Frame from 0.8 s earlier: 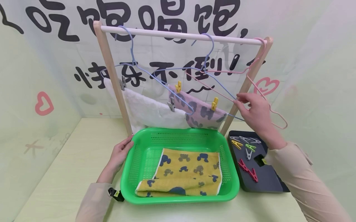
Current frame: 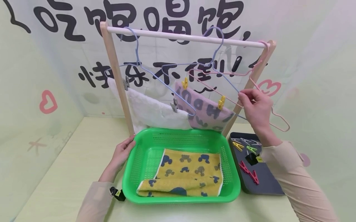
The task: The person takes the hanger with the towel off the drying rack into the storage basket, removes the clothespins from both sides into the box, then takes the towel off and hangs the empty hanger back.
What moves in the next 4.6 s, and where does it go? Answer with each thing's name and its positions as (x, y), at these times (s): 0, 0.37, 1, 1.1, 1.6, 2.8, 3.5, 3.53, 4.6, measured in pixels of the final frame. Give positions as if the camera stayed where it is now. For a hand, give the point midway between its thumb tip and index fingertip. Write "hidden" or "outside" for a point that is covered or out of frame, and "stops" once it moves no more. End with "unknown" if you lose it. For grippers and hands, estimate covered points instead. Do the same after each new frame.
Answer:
blue wire hanger: (210, 82) (226, 77) (265, 94) (270, 96) (293, 95) (191, 124) (187, 140) (187, 141) (181, 157)
pink patterned towel: (205, 111) (213, 109) (242, 126) (245, 127) (246, 132) (188, 156) (183, 167) (183, 167) (183, 172)
yellow clothespin: (221, 102) (240, 102) (275, 120) (280, 123) (299, 127) (215, 147) (208, 161) (208, 162) (207, 173)
yellow clothespin: (185, 83) (197, 79) (227, 91) (232, 92) (235, 92) (164, 136) (160, 155) (159, 156) (157, 176)
left hand: (131, 138) (132, 138) (132, 138) (132, 138) (131, 137) (127, 135) (122, 148) (122, 149) (121, 173)
right hand: (234, 92) (257, 92) (301, 112) (308, 115) (332, 116) (228, 136) (216, 145) (215, 146) (209, 155)

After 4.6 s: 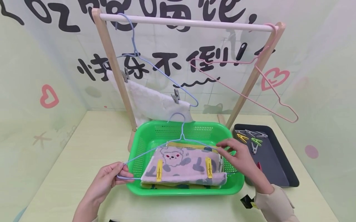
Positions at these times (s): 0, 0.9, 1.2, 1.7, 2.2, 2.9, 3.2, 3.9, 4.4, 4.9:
yellow clothespin: (209, 168) (209, 160) (218, 147) (253, 139) (264, 161) stops
right hand: (212, 149) (203, 152) (216, 142) (248, 138) (258, 158) (256, 159) (257, 155) (191, 147) (158, 157) (155, 157)

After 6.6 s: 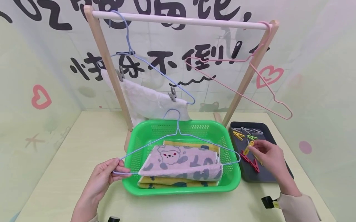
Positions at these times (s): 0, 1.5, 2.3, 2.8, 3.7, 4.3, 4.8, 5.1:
blue wire hanger: hidden (171, 137) (171, 138) (163, 132) (162, 132) (157, 130) (160, 131) (163, 133)
yellow clothespin: (248, 148) (250, 173) stops
right hand: (243, 147) (236, 155) (209, 156) (208, 167) (206, 147) (211, 168) (211, 152) (212, 142)

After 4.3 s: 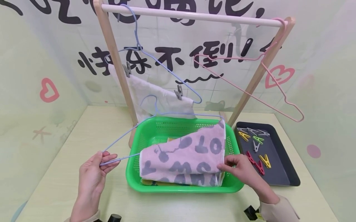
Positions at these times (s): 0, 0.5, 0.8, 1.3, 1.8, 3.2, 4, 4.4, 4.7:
blue wire hanger: (163, 128) (166, 130) (169, 132) (161, 126) (165, 129) (190, 154) (234, 160) (265, 140) (274, 114)
pink patterned towel: (186, 158) (187, 162) (188, 164) (187, 158) (190, 163) stops
left hand: (102, 151) (103, 153) (105, 152) (101, 152) (103, 152) (125, 159) (118, 133) (130, 128) (133, 128)
right hand: (216, 168) (216, 152) (218, 142) (214, 156) (214, 160) (231, 161) (285, 168) (320, 162) (320, 143)

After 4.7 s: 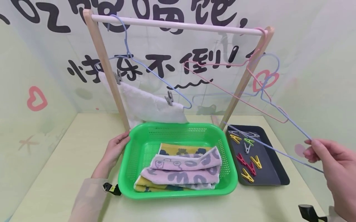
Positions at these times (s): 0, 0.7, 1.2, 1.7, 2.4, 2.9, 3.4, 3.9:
blue wire hanger: (260, 115) (235, 78) (225, 82) stops
blue wire hanger: (139, 75) (139, 75) (139, 75) (139, 75) (139, 75) (139, 74) (148, 69) (168, 56)
white towel: (144, 105) (144, 105) (144, 105) (144, 105) (144, 105) (144, 106) (152, 102) (161, 96)
gray clothespin: (169, 98) (169, 98) (169, 98) (169, 98) (169, 98) (170, 97) (181, 91) (205, 86)
gray clothespin: (118, 76) (118, 76) (118, 76) (118, 76) (118, 76) (118, 76) (125, 70) (140, 59)
right hand: (302, 141) (265, 101) (254, 106) (251, 95) (175, 88) (168, 89) (180, 82) (207, 74)

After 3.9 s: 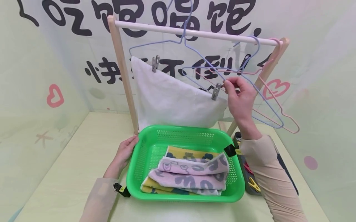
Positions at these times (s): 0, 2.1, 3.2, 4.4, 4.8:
blue wire hanger: (182, 62) (213, 89) (189, 134) (184, 147) (183, 147)
white towel: (174, 100) (187, 140) (184, 161) (181, 164) (181, 165)
gray clothespin: (216, 92) (263, 124) (224, 160) (224, 163) (224, 163)
gray clothespin: (155, 64) (167, 94) (160, 139) (155, 161) (155, 161)
left hand: (134, 136) (132, 140) (132, 130) (124, 157) (124, 156)
right hand: (220, 81) (271, 111) (225, 151) (222, 150) (219, 157)

